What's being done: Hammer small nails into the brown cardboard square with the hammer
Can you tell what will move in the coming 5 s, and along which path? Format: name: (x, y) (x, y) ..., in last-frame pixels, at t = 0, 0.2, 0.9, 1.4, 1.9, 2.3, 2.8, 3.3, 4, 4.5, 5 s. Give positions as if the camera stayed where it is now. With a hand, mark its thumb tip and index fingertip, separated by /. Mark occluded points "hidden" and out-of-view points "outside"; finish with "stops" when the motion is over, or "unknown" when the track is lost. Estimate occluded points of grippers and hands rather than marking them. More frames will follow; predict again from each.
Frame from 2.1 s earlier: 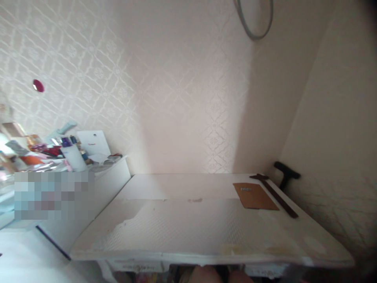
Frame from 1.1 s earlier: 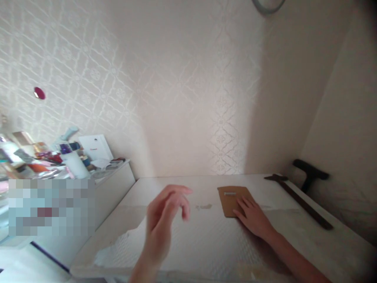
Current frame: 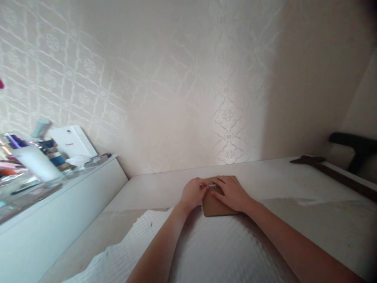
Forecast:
small silver nail: (206, 186) (206, 187) hidden hidden (163, 184) stops
small silver nail: hidden hidden hidden hidden hidden (210, 189) (201, 183) (163, 176) stops
left hand: (206, 188)/(208, 188) (208, 187)/(208, 188) (162, 183)/(163, 182) (162, 184)/(164, 178) (208, 190)/(213, 187) (209, 187)/(213, 188) (202, 182)/(202, 183) (170, 174)/(166, 170) (210, 183)/(212, 182) (210, 188)/(215, 187) (212, 185)/(212, 187)

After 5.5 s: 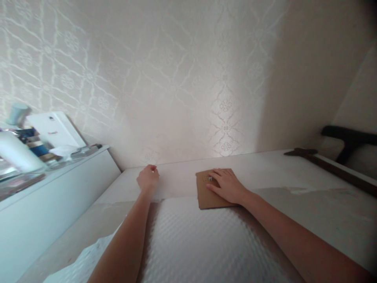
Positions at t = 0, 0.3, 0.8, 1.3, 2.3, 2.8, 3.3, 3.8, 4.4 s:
small silver nail: hidden hidden hidden (208, 180) (157, 171) (159, 171) stops
small silver nail: hidden hidden hidden hidden hidden hidden hidden (209, 180) (202, 174)
left hand: (155, 170)/(156, 168) (153, 175)/(155, 172) (184, 169)/(187, 168) (206, 180)/(210, 182) (157, 173)/(157, 171) (163, 169)/(163, 169) (208, 179)/(213, 178) (208, 180)/(210, 180) (203, 175)/(203, 177)

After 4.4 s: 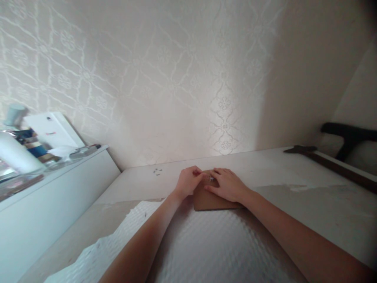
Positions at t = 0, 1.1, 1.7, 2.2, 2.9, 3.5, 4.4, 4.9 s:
small silver nail: (202, 173) hidden (152, 174) stops
small silver nail: hidden hidden (209, 180) (209, 181) (169, 166) (157, 171) stops
left hand: (203, 174)/(203, 176) (157, 170)/(156, 167) (205, 183)/(212, 182) (207, 182)/(208, 183) (169, 167)/(170, 167) (154, 174)/(157, 171) (157, 173)/(158, 171) (205, 178)/(208, 177)

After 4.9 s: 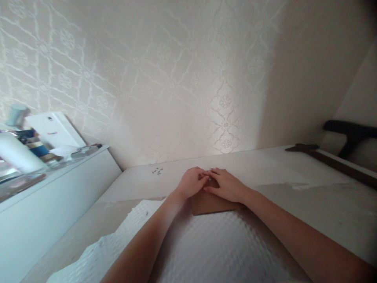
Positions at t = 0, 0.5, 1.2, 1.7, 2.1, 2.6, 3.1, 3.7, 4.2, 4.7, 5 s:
brown cardboard square: (212, 192) (212, 192) (212, 192) (212, 192) (212, 192) (212, 191) (212, 192) (213, 191) (184, 190) (149, 201) (129, 201)
small silver nail: (210, 178) (210, 178) (209, 175) (168, 164) (154, 169) (155, 170) hidden hidden hidden hidden hidden
left hand: (206, 176)/(209, 176) (209, 180)/(213, 181) (207, 175)/(206, 177) (168, 165)/(170, 164) (153, 173)/(153, 168) (155, 174)/(155, 169) (154, 172)/(156, 166) (232, 191)/(221, 182) (205, 203)/(203, 193) (164, 213)/(166, 201) (145, 209)/(147, 199)
right hand: (204, 189)/(205, 174) (204, 189)/(205, 176) (204, 189)/(206, 174) (204, 189)/(208, 174) (204, 189)/(208, 174) (204, 189)/(208, 174) (204, 188)/(207, 174) (245, 183)/(238, 173) (283, 200)/(271, 193) stops

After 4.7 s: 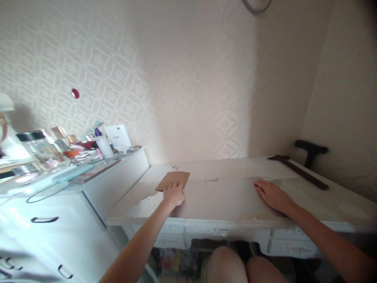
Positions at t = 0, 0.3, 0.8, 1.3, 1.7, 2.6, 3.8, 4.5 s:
brown cardboard square: (174, 182) (160, 182) (145, 182) stops
dark brown hammer: (298, 171) (298, 171) (298, 171) (298, 171) (297, 170) (277, 168) (175, 171) (169, 168)
left hand: (183, 190)/(182, 185) (170, 188)/(170, 183) (150, 188)/(151, 184) (171, 184)/(170, 179) (196, 183)/(196, 179) (230, 177)/(232, 177) (179, 171)/(181, 173) (170, 167)/(172, 169)
right hand: (257, 188)/(253, 185) (258, 188)/(253, 185) (257, 188)/(254, 185) (292, 180)/(293, 173) (306, 178)/(308, 178) (284, 174)/(288, 166) (220, 184)/(219, 175) (223, 188)/(218, 182)

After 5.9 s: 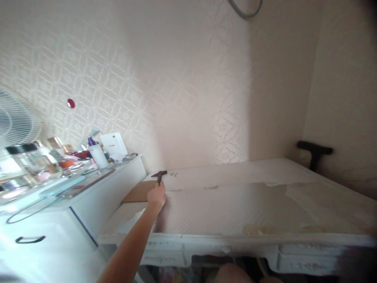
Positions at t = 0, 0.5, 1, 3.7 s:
left hand: (161, 191)/(163, 186) (178, 189)/(179, 185) (215, 182)/(215, 177) unknown

